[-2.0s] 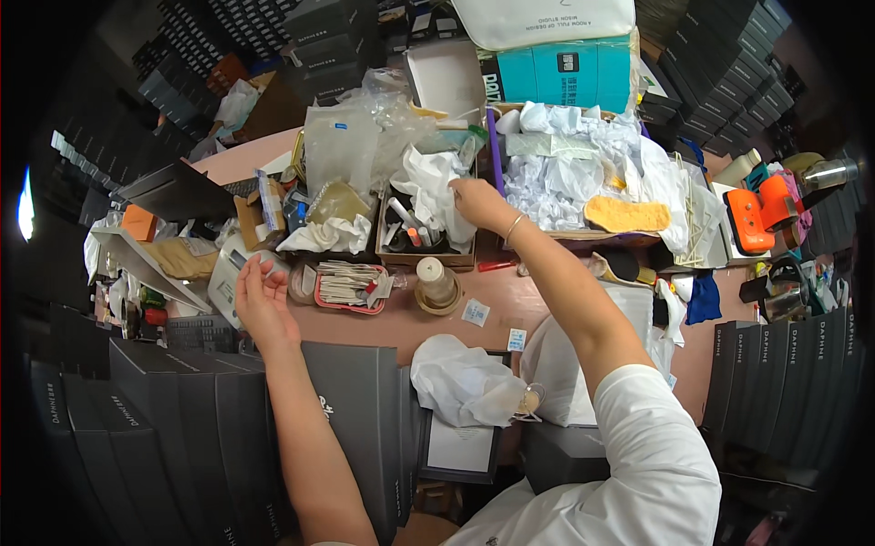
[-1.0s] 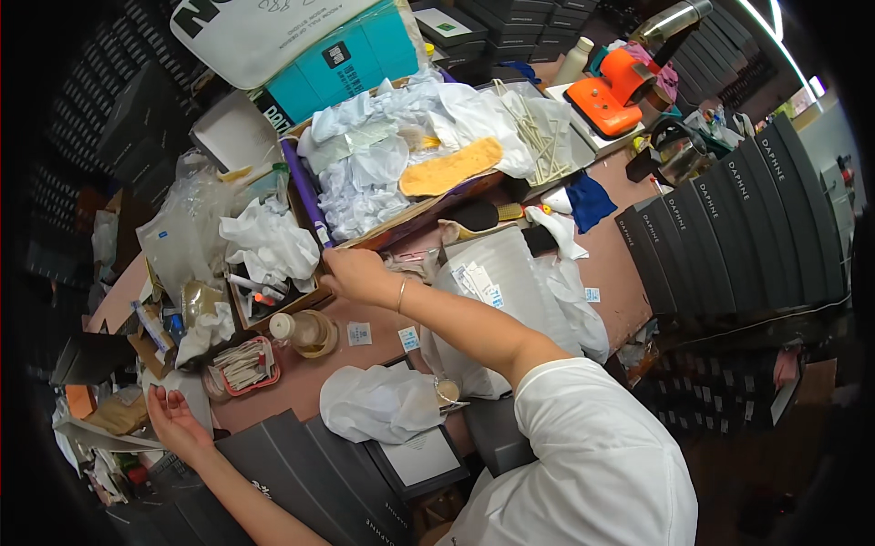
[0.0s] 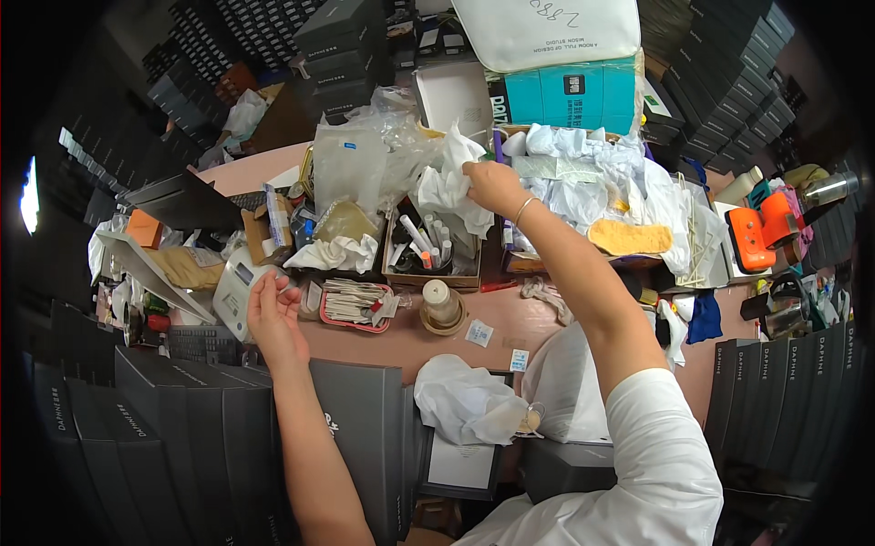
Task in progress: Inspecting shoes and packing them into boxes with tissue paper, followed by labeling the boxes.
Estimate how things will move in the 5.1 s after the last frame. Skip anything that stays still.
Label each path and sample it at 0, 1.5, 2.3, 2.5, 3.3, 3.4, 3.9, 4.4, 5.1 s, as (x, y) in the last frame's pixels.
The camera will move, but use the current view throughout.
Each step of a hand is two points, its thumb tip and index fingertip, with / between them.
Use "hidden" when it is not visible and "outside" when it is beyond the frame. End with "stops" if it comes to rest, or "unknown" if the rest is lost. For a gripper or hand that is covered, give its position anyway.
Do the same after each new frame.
white label backing sheet: hidden hidden hidden hidden hidden (383, 247) (401, 312) (399, 311) (386, 304)
left hand: (266, 278)/(270, 270) (278, 276)/(284, 269) (282, 274)/(288, 267) (283, 274)/(291, 267) (291, 272)/(298, 264) (310, 271)/(312, 259) (385, 297)/(368, 260) (400, 316)/(407, 302) (379, 296)/(383, 285)
right hand: (473, 186)/(470, 177) (436, 253)/(437, 254) (405, 224)/(409, 227) (409, 228)/(415, 229) (406, 217)/(408, 217) (405, 212)/(407, 210) (420, 258)/(423, 268) (422, 348)/(412, 341) (430, 218)/(435, 196)

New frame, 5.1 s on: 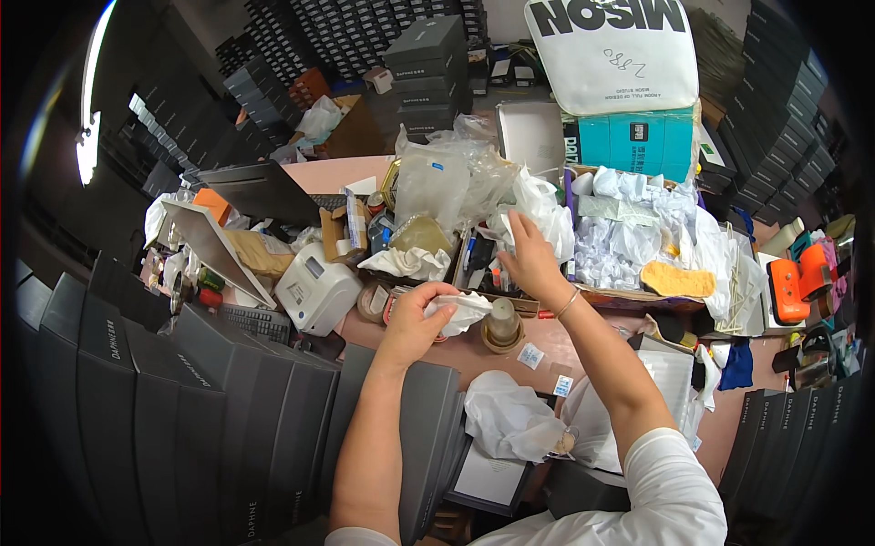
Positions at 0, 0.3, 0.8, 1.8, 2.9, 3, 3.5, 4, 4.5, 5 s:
white label backing sheet: (461, 311) (467, 302) (460, 327) (455, 338) (470, 244) (467, 242) (467, 242) hidden hidden hidden
small white sticker: hidden hidden hidden hidden hidden hidden (424, 276) (410, 266) (416, 268) (423, 267)
left hand: (452, 305)/(457, 296) (457, 313)/(465, 298) (462, 309)/(465, 301) (462, 311)/(465, 313) (417, 274)/(414, 263) (419, 275)/(418, 265) (425, 279)/(424, 268) (411, 272)/(411, 265) (412, 271)/(416, 267) (416, 272)/(421, 264)
right hand: (504, 243)/(510, 224) (476, 294)/(471, 305) (475, 320)/(476, 309) (473, 318)/(476, 310) (476, 266)/(462, 250) (473, 273)/(458, 266) (445, 285)/(423, 276) (479, 267)/(479, 254) (475, 257)/(481, 251) (501, 227)/(486, 226)

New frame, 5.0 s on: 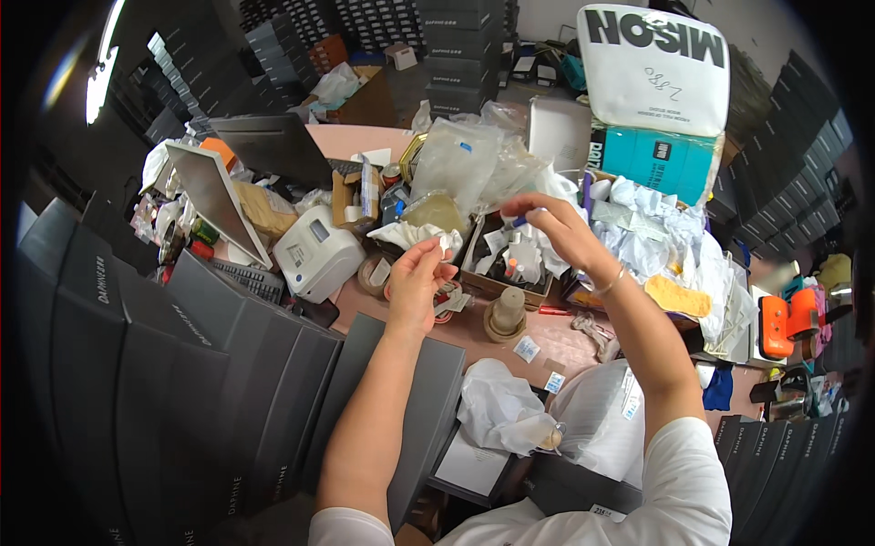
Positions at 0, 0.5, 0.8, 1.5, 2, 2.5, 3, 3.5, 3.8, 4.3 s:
small white sticker: (443, 242) (626, 424) (645, 497) (650, 523) (636, 542) (625, 545) outside outside outside (624, 544)
blue and silver pen: (521, 220) (673, 425) (665, 510) (681, 518) (666, 529) (656, 535) (653, 536) (664, 537) (657, 536) (650, 533)
dark gray shoe box with barcode label: (581, 491) (581, 491) (581, 491) (571, 489) (567, 504) (579, 500) (577, 505) (580, 502) stops
left hand: (436, 245)/(440, 239) (612, 424)/(620, 411) (632, 503)/(641, 491) (581, 542)/(594, 516) outside/(588, 545) outside/(609, 545) outside outside outside outside
right hand: (531, 214)/(514, 210) (636, 444)/(646, 403) (642, 510)/(650, 497) (658, 523)/(663, 510) (645, 539)/(646, 527) (635, 543)/(639, 529) outside/(634, 532) outside/(645, 531) (638, 544)/(639, 530) (633, 542)/(633, 526)

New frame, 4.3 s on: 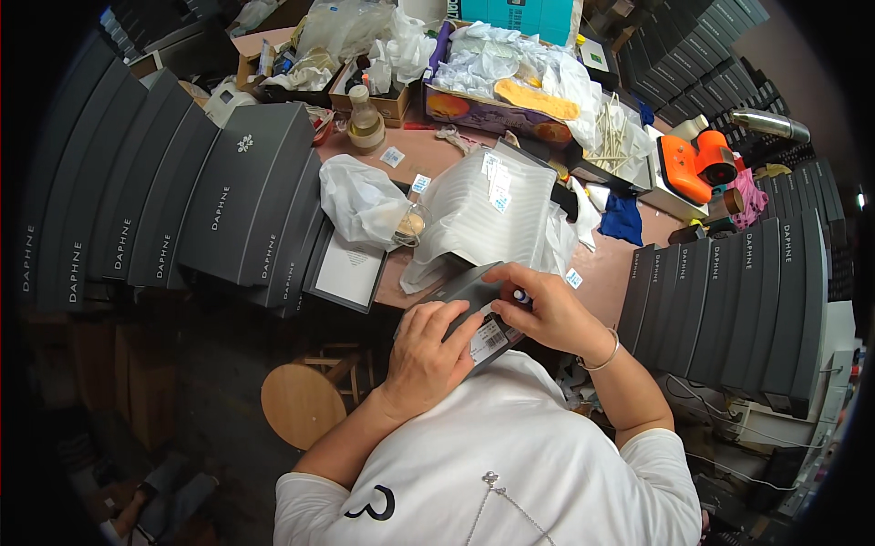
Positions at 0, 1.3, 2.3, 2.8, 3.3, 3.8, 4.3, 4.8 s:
small white sticker: (488, 310) hidden (447, 356) (449, 352) (450, 348) (460, 355) stops
blue and silver pen: (521, 296) hidden hidden (552, 254) (568, 295) (488, 319) (511, 327) (503, 342)
dark gray shoe box with barcode label: (468, 315) (466, 310) (432, 311) (475, 306) (466, 316) stops
left hand: (463, 347)/(477, 315) (474, 346)/(496, 326) (493, 344)/(503, 305) (512, 324)/(495, 293) (501, 336)/(496, 283) (500, 340)/(504, 299) (498, 342)/(503, 290) (499, 336)/(505, 286)
right hand: (501, 309)/(491, 280) (513, 317)/(507, 287) (464, 326)/(460, 282) (576, 191)/(547, 184) (615, 267)/(523, 281) (498, 315)/(455, 329) (465, 360)/(466, 347) (460, 362)/(458, 356)

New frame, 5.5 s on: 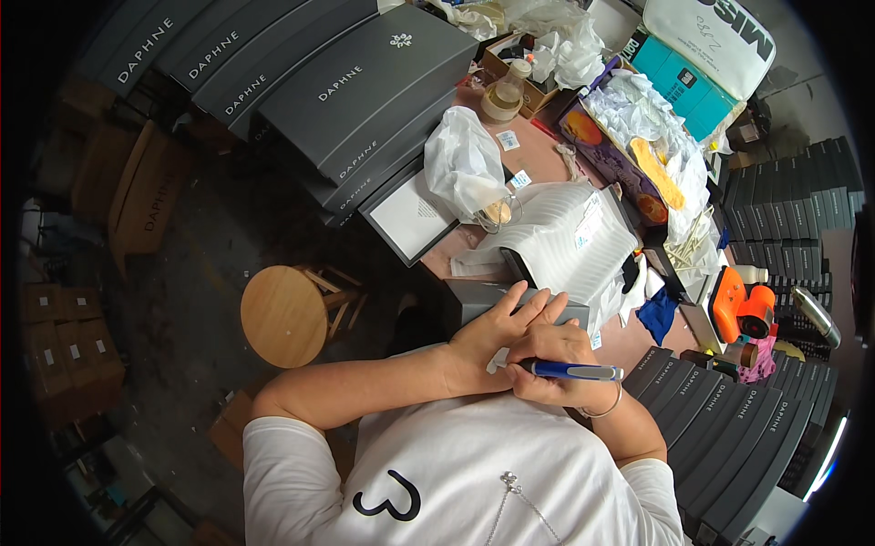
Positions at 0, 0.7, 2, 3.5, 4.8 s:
blue and silver pen: (566, 370) (567, 372) (571, 367) (576, 366) (531, 397)
right hand: (515, 373)/(517, 366) (516, 369)/(521, 361) (518, 366)/(524, 357) (523, 363)/(527, 353) (511, 376)/(502, 352)

